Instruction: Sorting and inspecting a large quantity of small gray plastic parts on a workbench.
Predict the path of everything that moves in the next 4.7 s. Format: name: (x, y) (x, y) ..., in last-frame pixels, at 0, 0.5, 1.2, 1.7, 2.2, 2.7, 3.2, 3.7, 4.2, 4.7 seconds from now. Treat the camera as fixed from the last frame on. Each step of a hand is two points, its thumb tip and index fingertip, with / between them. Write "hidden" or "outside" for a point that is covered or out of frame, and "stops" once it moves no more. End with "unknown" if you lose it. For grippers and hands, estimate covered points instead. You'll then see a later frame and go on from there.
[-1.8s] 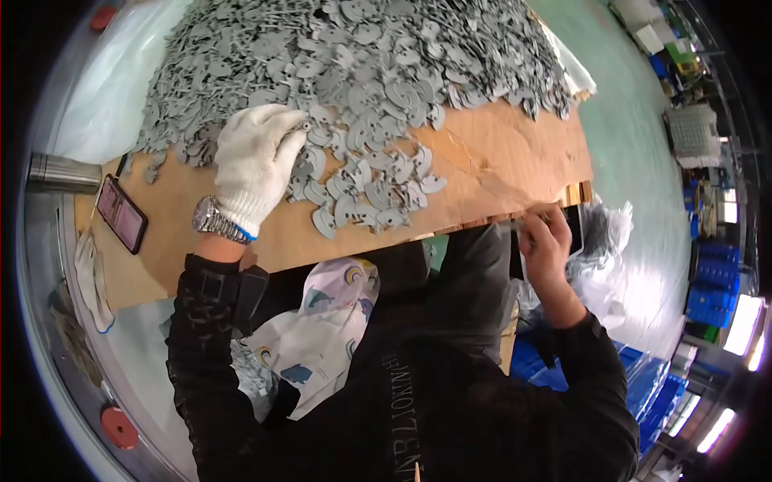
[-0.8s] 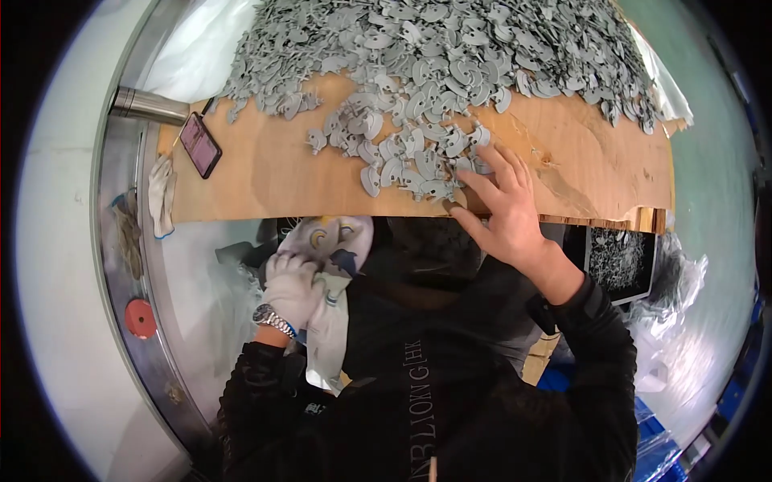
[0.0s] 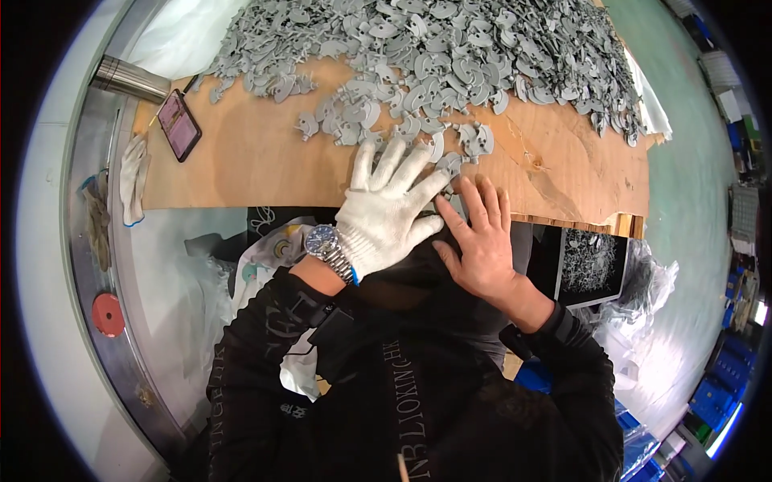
left hand: (434, 218)/(438, 175) (361, 166)/(371, 136) (405, 153)/(407, 118) (406, 180)/(406, 149) (417, 205)/(426, 175) (423, 125)/(422, 97) (429, 141)/(428, 105) (412, 170)/(428, 139) (417, 168)/(425, 146) (420, 109)/(415, 75)
right hand: (444, 243)/(443, 201) (488, 204)/(480, 176) (457, 154)/(461, 120) (458, 213)/(460, 181) (466, 239)/(465, 213) (455, 124)/(465, 90) (455, 206)/(462, 165) (458, 231)/(456, 203) (459, 91)/(469, 83) (493, 94)/(494, 86)

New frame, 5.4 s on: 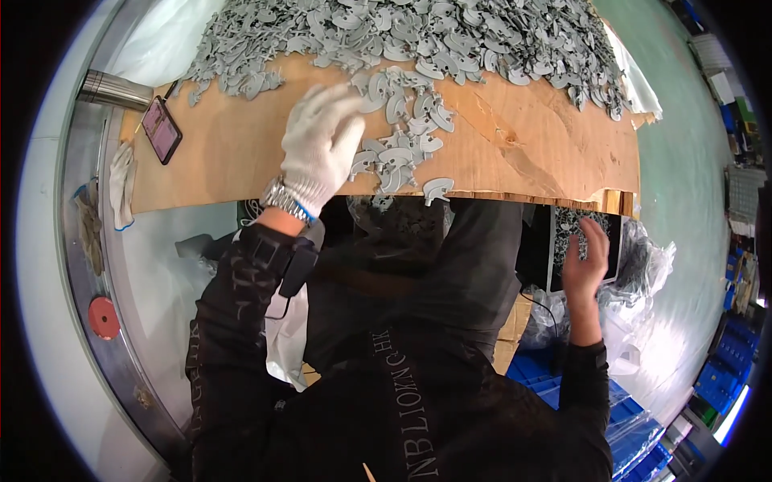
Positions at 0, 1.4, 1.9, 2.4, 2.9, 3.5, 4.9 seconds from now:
left hand: (362, 125)/(362, 104) (381, 112)/(386, 93) (359, 108)/(367, 93) (339, 106)/(347, 84) (389, 143)/(390, 111) (417, 211)/(420, 188) (310, 41)/(290, 20)
right hand: (574, 238)/(579, 221) (458, 139)/(438, 119) (460, 117)/(445, 104) (469, 142)/(455, 118) (418, 167)/(432, 112) (429, 227)/(434, 177) (514, 69)/(546, 59)

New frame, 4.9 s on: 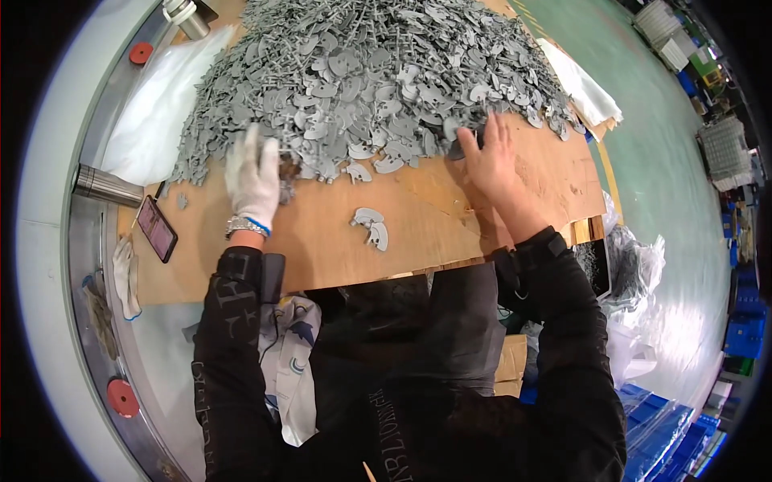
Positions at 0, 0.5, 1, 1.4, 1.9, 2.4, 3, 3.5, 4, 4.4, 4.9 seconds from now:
bunch of gray plastic sprues and parts: hidden hidden hidden hidden hidden hidden hidden (309, 120) (277, 147) (322, 123) (369, 176)
gray plastic sprue: hidden hidden hidden hidden (293, 171) (272, 172) (239, 163) (234, 167) (265, 179) (278, 182) (274, 176)
left hand: (273, 144)/(252, 123) (267, 182)/(259, 163) (291, 188)/(288, 154) (295, 190)/(289, 164) (293, 181)/(285, 173) (265, 179)/(259, 173) (242, 180)/(243, 178) (238, 179)/(236, 178) (262, 192)/(256, 190) (274, 195)/(269, 190) (262, 188)/(260, 182)
right hand: (461, 131)/(490, 110) (453, 170)/(457, 148) (337, 158)/(323, 148) (363, 156)/(355, 143) (336, 151)/(321, 133) (325, 168)/(317, 153) (316, 145)/(283, 139) (309, 127)/(303, 119) (279, 148)/(274, 137) (310, 119)/(313, 115) (356, 156)/(359, 150)

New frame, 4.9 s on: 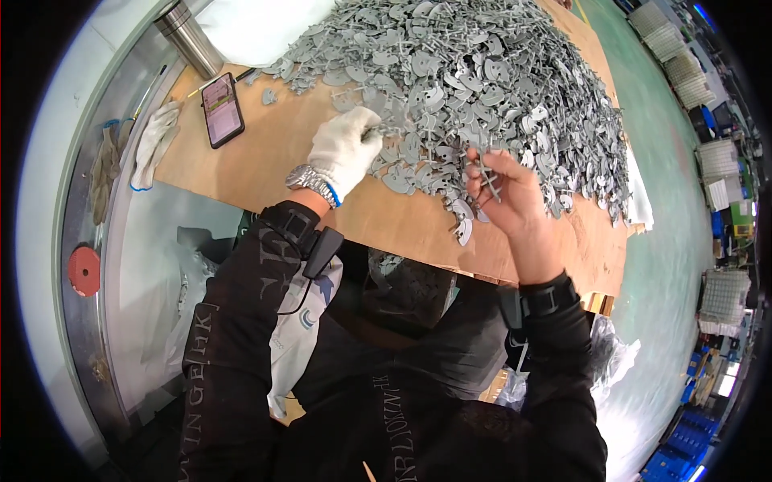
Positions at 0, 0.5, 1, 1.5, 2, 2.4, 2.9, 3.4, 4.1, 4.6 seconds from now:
bunch of gray plastic sprues and parts: (486, 178) (461, 191) (498, 206) (496, 214) (488, 213) (479, 207) (485, 210) (497, 211) (514, 214) (515, 238)
gray plastic sprue: (388, 128) (439, 152) hidden hidden hidden hidden hidden hidden hidden hidden
left hand: (371, 132)/(372, 126) (440, 180)/(439, 175) (491, 204)/(490, 185) (487, 187)/(490, 160) (485, 183)/(475, 173) (480, 181)/(462, 179) (472, 159)/(468, 175) (504, 206)/(526, 180) (438, 148)/(432, 140) (428, 126)/(424, 116)
right hand: (485, 157)/(489, 153) (482, 183)/(467, 161) (523, 182)/(494, 167) (527, 188)/(501, 179) (505, 197)/(488, 179) (488, 198)/(473, 175) (493, 191)/(490, 176) (489, 189)/(481, 182) (520, 201)/(522, 190) (518, 227)/(519, 217)

